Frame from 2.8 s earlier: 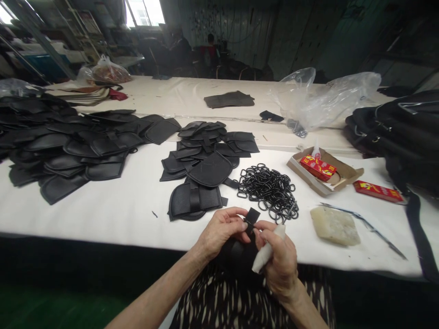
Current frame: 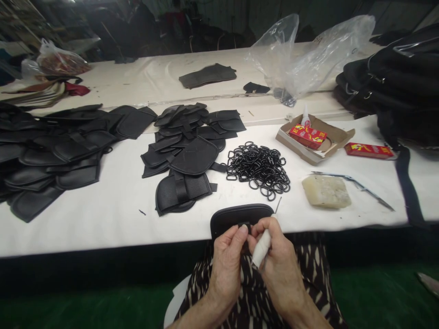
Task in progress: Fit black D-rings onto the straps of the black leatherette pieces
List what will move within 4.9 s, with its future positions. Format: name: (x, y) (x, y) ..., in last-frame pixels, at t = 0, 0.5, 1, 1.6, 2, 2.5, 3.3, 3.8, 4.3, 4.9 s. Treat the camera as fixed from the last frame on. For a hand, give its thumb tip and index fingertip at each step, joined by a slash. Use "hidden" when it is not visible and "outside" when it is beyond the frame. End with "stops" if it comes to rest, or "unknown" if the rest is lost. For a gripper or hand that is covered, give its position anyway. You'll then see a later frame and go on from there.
white-handled awl: (263, 245) (269, 255) (261, 259) (260, 262) (260, 261) (289, 267) (281, 259) (276, 261) (335, 272) (411, 239)
black leatherette piece with strap: (241, 219) (243, 218) (243, 216) (244, 217) (244, 216) (246, 218) (253, 209) (254, 209) (254, 211) (252, 200)
black D-ring: hidden hidden hidden hidden hidden (242, 242) (249, 231) (252, 233) (250, 232) (245, 217)
left hand: (248, 227)/(250, 241) (243, 224)/(247, 235) (245, 223)/(247, 236) (246, 222)/(248, 236) (246, 223)/(248, 236) (245, 221)/(249, 228) (252, 211)/(254, 220) (253, 213)/(253, 226) (253, 211)/(259, 219) (246, 205)/(252, 204)
right hand: (252, 236)/(255, 239) (256, 246)/(254, 240) (254, 251)/(248, 243) (256, 253)/(247, 245) (257, 255)/(248, 246) (266, 251)/(271, 254) (256, 254)/(263, 241) (254, 253)/(260, 244) (306, 273)/(296, 232) (372, 210)/(369, 217)

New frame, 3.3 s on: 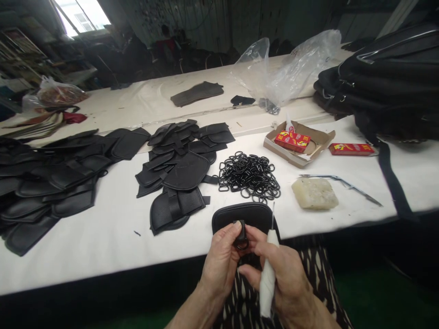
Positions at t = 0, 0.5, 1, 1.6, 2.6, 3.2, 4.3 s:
white-handled awl: (269, 270) (265, 272) (316, 277) (389, 236) (381, 248) (299, 237) (331, 245)
black D-ring: (241, 243) (244, 245) (242, 244) (238, 228) (242, 229) (242, 230) (236, 227)
left hand: (243, 222)/(245, 231) (244, 224)/(245, 237) (244, 222)/(251, 229) (238, 216)/(244, 214) (241, 216)/(248, 220) (241, 218)/(250, 222) (234, 215)/(243, 222)
right hand: (246, 266)/(251, 253) (245, 265)/(250, 256) (289, 281)/(281, 240) (351, 210)/(351, 217) (329, 221)/(330, 226) (270, 223)/(271, 231) (288, 232)/(291, 228)

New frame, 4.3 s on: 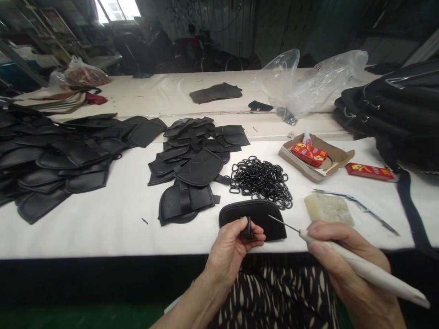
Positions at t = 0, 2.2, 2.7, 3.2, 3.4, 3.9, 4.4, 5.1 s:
white-handled awl: (360, 266) hidden hidden (303, 281) (319, 290) (286, 234) (220, 185) (255, 202)
black leatherette piece with strap: (252, 220) (123, 148) stops
black leatherette piece with strap: (200, 168) (200, 168) (208, 166) (206, 164) (202, 161) (182, 211) (206, 222) (225, 232)
black leatherette piece with strap: (187, 201) (203, 216) (196, 213) stops
black D-ring: hidden hidden hidden hidden (225, 175) (225, 175) (229, 180) (236, 191)
left hand: (248, 218)/(256, 226) (206, 203)/(202, 196) (221, 193)/(225, 179) (218, 176)/(225, 175) (216, 169)/(221, 171) (192, 181)/(198, 179) (195, 200)/(199, 203) (221, 206)/(222, 218)

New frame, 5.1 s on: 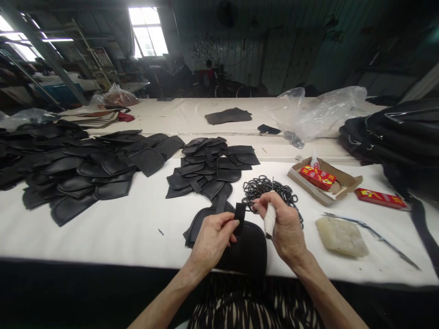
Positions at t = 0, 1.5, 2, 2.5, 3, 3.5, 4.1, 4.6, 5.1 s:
white-handled awl: (270, 219) (287, 253) (294, 263) (303, 255) (309, 250) (300, 289) (303, 303) (294, 287) (297, 283)
black leatherette piece with strap: (241, 247) (264, 260) (268, 267) (274, 269) (279, 268) (272, 241) (270, 244) stops
black D-ring: (252, 207) (274, 225) (271, 236) (275, 239) (277, 240) (269, 257) hidden hidden hidden
left hand: (238, 221)/(238, 233) (268, 233)/(272, 243) (271, 241)/(268, 224) (274, 241)/(272, 235) (274, 243)/(275, 235) (261, 234)/(279, 258) (275, 244)/(286, 257) (265, 241)/(285, 251) (279, 256)/(289, 256)
right hand: (258, 205)/(257, 207) (282, 237)/(271, 236) (281, 242)/(278, 238) (282, 240)/(289, 235) (284, 238)/(292, 239) (282, 266)/(276, 269) (288, 276)/(284, 272) (283, 265)/(282, 262) (282, 261)/(284, 264)

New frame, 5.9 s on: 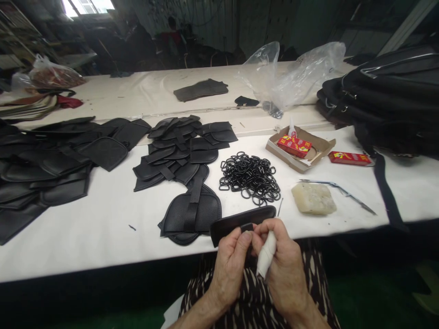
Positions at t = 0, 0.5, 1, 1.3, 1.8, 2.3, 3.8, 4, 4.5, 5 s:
white-handled awl: (267, 250) (287, 250) (282, 238) (281, 239) (279, 223) (254, 268) (265, 267) (329, 282) (409, 260) (378, 233)
black leatherette piece with strap: (242, 221) (244, 221) (242, 221) (242, 222) (242, 217) (242, 216) (241, 216) (244, 215) (248, 208) (252, 207)
black D-ring: hidden (246, 245) (241, 247) (240, 246) (243, 238) (240, 237) (240, 238) (241, 235) (246, 228) (248, 224)
left hand: (250, 229)/(258, 241) (246, 227)/(258, 231) (243, 223)/(248, 232) (243, 225)/(247, 230) (242, 220)/(247, 229) (242, 220)/(237, 229) (239, 221)/(237, 223) (242, 218)/(246, 221) (247, 215)/(251, 215) (247, 214)/(252, 211)
right hand: (255, 236)/(257, 237) (270, 233)/(272, 230) (265, 219)/(272, 223) (265, 222)/(267, 217) (263, 212)/(268, 213) (247, 251)/(242, 252) (249, 252)/(250, 255) (291, 275)/(288, 252) (369, 226)/(355, 230) (347, 208)/(347, 220)

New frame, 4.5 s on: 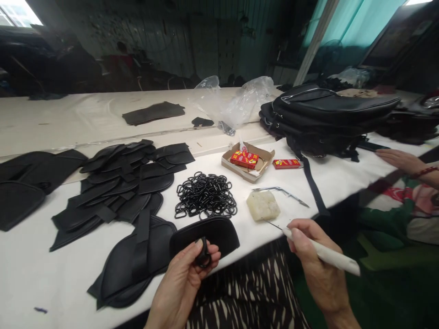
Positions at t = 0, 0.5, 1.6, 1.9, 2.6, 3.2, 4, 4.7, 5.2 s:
white-handled awl: (321, 252) (305, 232) (266, 255) (266, 255) (255, 263) (253, 298) (221, 297) (224, 297) (248, 325)
black leatherette piece with strap: (204, 236) (209, 233) (208, 239) (208, 240) (206, 240) (204, 244) (201, 245) (202, 246) (206, 249)
black D-ring: (203, 260) (206, 255) (210, 260) (210, 261) (208, 260) (203, 265) hidden hidden (205, 274)
left hand: (204, 245)/(208, 243) (205, 243)/(209, 239) (208, 247)/(216, 247) (208, 248)/(216, 247) (207, 246)/(216, 248) (204, 244)/(210, 253) (203, 249)/(207, 257) stops
right hand: (294, 229)/(289, 235) (283, 215)/(285, 226) (240, 246)/(242, 256) (241, 245)/(243, 254) (228, 253)/(232, 263) (229, 279)/(230, 288) (208, 274)/(204, 268) (207, 276)/(204, 272) (221, 299)/(222, 287)

